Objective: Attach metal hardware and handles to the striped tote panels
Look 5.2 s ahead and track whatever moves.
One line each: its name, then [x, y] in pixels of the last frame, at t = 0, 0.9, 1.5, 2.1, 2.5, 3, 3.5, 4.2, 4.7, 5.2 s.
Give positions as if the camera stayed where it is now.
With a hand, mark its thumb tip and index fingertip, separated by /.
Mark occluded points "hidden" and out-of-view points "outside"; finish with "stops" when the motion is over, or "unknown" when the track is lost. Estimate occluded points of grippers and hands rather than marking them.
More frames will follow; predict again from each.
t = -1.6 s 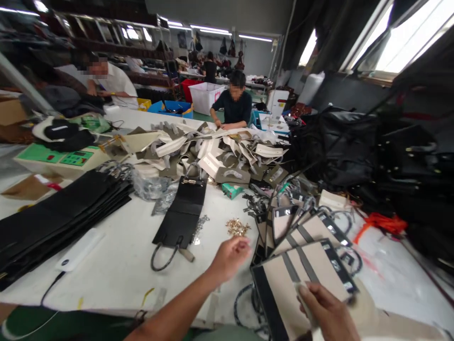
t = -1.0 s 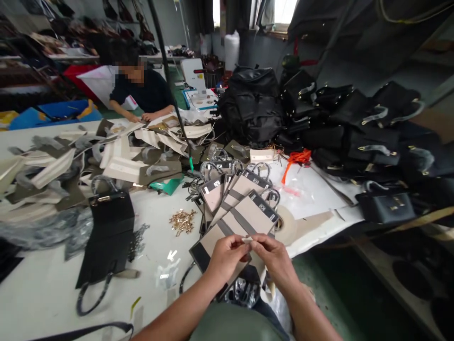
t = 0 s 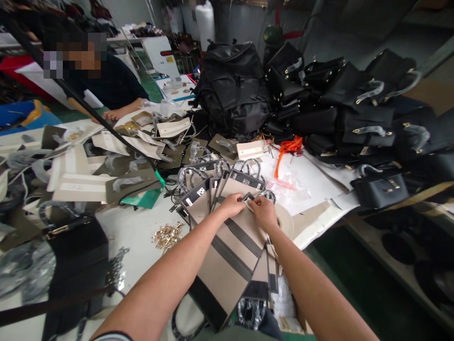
striped tote panel with handles: [227, 260] [225, 273] [212, 264] [209, 271] [207, 274] [207, 271] [207, 274] [207, 275] [210, 276] [212, 277]
cream tape strip: [270, 242] [273, 247] [273, 265] hidden hidden hidden hidden [249, 241] hidden hidden
left hand: [244, 205]/[246, 205] [244, 206]/[245, 209] [228, 206]/[226, 207] [223, 213]/[220, 210] [229, 214]/[235, 206] [234, 227]/[234, 209] [236, 229]/[231, 209] [241, 221]/[231, 214] [247, 232]/[249, 228] [248, 236]/[246, 229]
right hand: [250, 201]/[253, 206] [247, 211]/[253, 217] [242, 230]/[241, 231] [237, 227]/[238, 219] [237, 224]/[239, 220] [238, 227]/[240, 222] [234, 227]/[241, 228] [251, 242]/[247, 240] [251, 237]/[253, 237] [250, 236]/[254, 237]

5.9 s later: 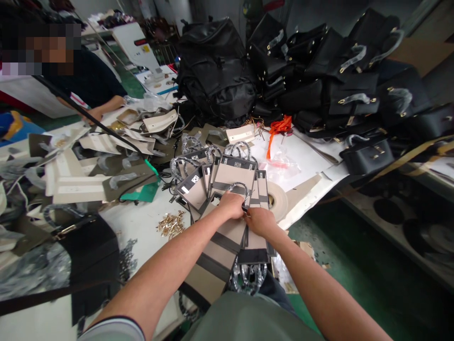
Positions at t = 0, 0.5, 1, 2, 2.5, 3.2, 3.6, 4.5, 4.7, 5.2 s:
striped tote panel with handles: [213, 252] [216, 257] [134, 298] [157, 261] [88, 272] [92, 272] stops
cream tape strip: hidden [239, 251] [203, 251] [135, 250] [174, 253] [175, 254] [219, 254] [269, 228] [266, 223] [252, 218]
left hand: [245, 216]/[240, 211] [247, 221]/[235, 212] [81, 256]/[66, 264] [74, 290]/[91, 273] [8, 281]/[15, 273] [153, 252]/[160, 230] [211, 232]/[216, 224] [247, 209]/[251, 212] [244, 207]/[247, 210] [233, 205]/[234, 210]
right hand: [247, 216]/[250, 217] [236, 253]/[240, 258] unknown

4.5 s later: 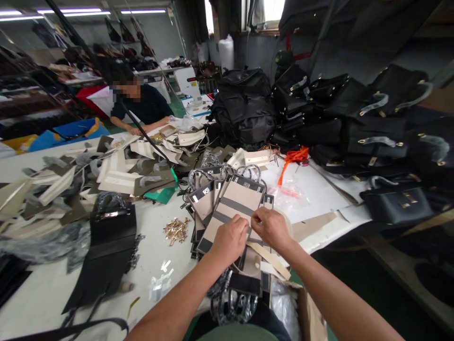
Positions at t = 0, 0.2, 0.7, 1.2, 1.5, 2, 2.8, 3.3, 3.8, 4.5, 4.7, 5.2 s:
cream tape strip: [264, 254] [262, 248] [251, 241] [245, 235] [247, 237] [248, 237] [247, 236] [249, 235] [249, 236] [247, 237] [246, 237] [244, 235]
left hand: [245, 228]/[249, 233] [244, 226]/[247, 230] [235, 223]/[236, 228] [235, 214]/[232, 223] [240, 220]/[240, 217] [234, 216]/[237, 219] [233, 220]/[234, 224] [234, 221]/[234, 224] [231, 219]/[234, 218] [235, 217]/[236, 219] [234, 215]/[232, 222] [233, 218]/[232, 224]
right hand: [257, 218]/[257, 221] [266, 193]/[263, 197] [259, 188]/[262, 188] [238, 217]/[238, 216] [241, 216]/[241, 213] [239, 213]/[239, 216] [247, 182]/[249, 186] [248, 183]/[253, 178] [247, 188]/[248, 186] [236, 212]/[237, 216] [233, 212]/[234, 214] [239, 176]/[242, 181]

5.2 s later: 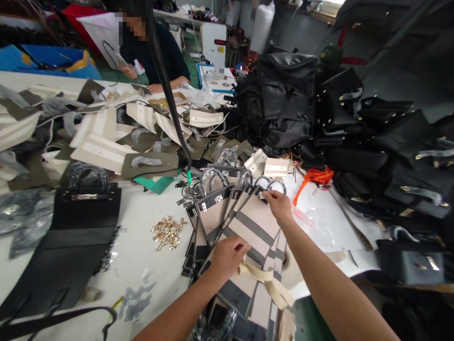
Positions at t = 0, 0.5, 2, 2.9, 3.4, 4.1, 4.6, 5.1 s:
striped tote panel with handles: [247, 242] [247, 241] [326, 253] [322, 245] stops
cream tape strip: [262, 276] [262, 276] [289, 317] [285, 301] [273, 295] [267, 293] [257, 275] [274, 287]
left hand: [250, 246]/[247, 253] [244, 243]/[242, 250] [278, 270]/[265, 285] [277, 262]/[272, 269] [269, 258]/[271, 264] [256, 259]/[257, 264] [255, 257]/[253, 263] [266, 246]/[259, 259]
right hand: [266, 192]/[265, 197] [261, 191]/[264, 187] [353, 235]/[354, 233] [288, 265]/[282, 249] [275, 255]/[273, 259] [278, 200]/[276, 204] [273, 199]/[274, 196] [277, 233]/[270, 224]

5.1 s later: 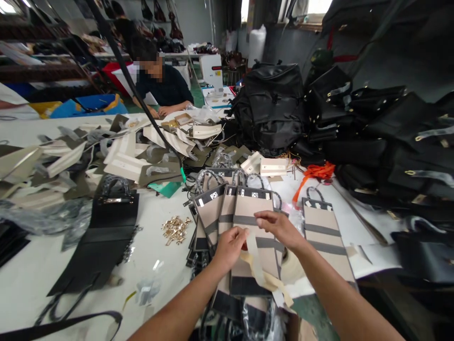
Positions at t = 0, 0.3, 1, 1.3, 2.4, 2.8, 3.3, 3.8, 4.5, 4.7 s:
left hand: [249, 230]/[245, 243] [251, 231]/[248, 247] [250, 237]/[250, 242] [247, 231]/[246, 238] [246, 239]/[246, 243] [244, 228]/[241, 242] [251, 236]/[250, 242] [243, 232]/[243, 241] [246, 248]/[244, 254] [246, 249]/[243, 254]
right hand: [260, 219]/[257, 214] [253, 237]/[249, 233] [255, 231]/[250, 227] [253, 223]/[253, 227] [260, 188]/[261, 191] [247, 230]/[247, 232] [250, 233]/[247, 232] [246, 215]/[247, 219] [246, 187]/[246, 194] [243, 189]/[244, 195]

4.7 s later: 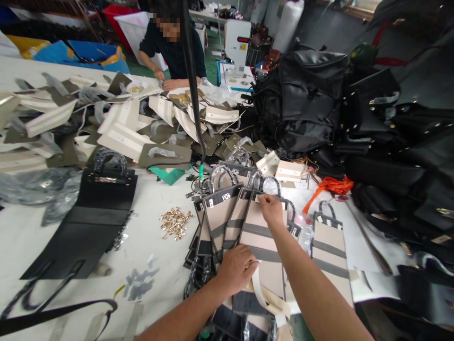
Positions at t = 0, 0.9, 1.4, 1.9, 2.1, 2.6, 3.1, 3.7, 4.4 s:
striped tote panel with handles: [261, 251] [261, 251] [261, 248] [260, 250] [264, 254] [355, 262] [378, 299] [350, 293] [350, 293]
cream tape strip: [261, 292] [260, 293] [263, 293] [272, 293] [272, 294] [287, 330] outside [281, 326] [263, 338]
left hand: [256, 263]/[252, 268] [256, 264]/[252, 269] [255, 261]/[252, 268] [255, 248]/[249, 254] [257, 250]/[249, 248] [283, 283]/[272, 285] [287, 304]/[271, 311] [283, 291]/[270, 301] [275, 337]/[263, 338]
right hand: [261, 195]/[259, 201] [258, 197]/[262, 198] [282, 212]/[284, 210] [285, 222]/[287, 219] [291, 226]/[289, 222] [430, 281]/[415, 266] [413, 259]/[418, 258] [292, 334]/[278, 328] outside

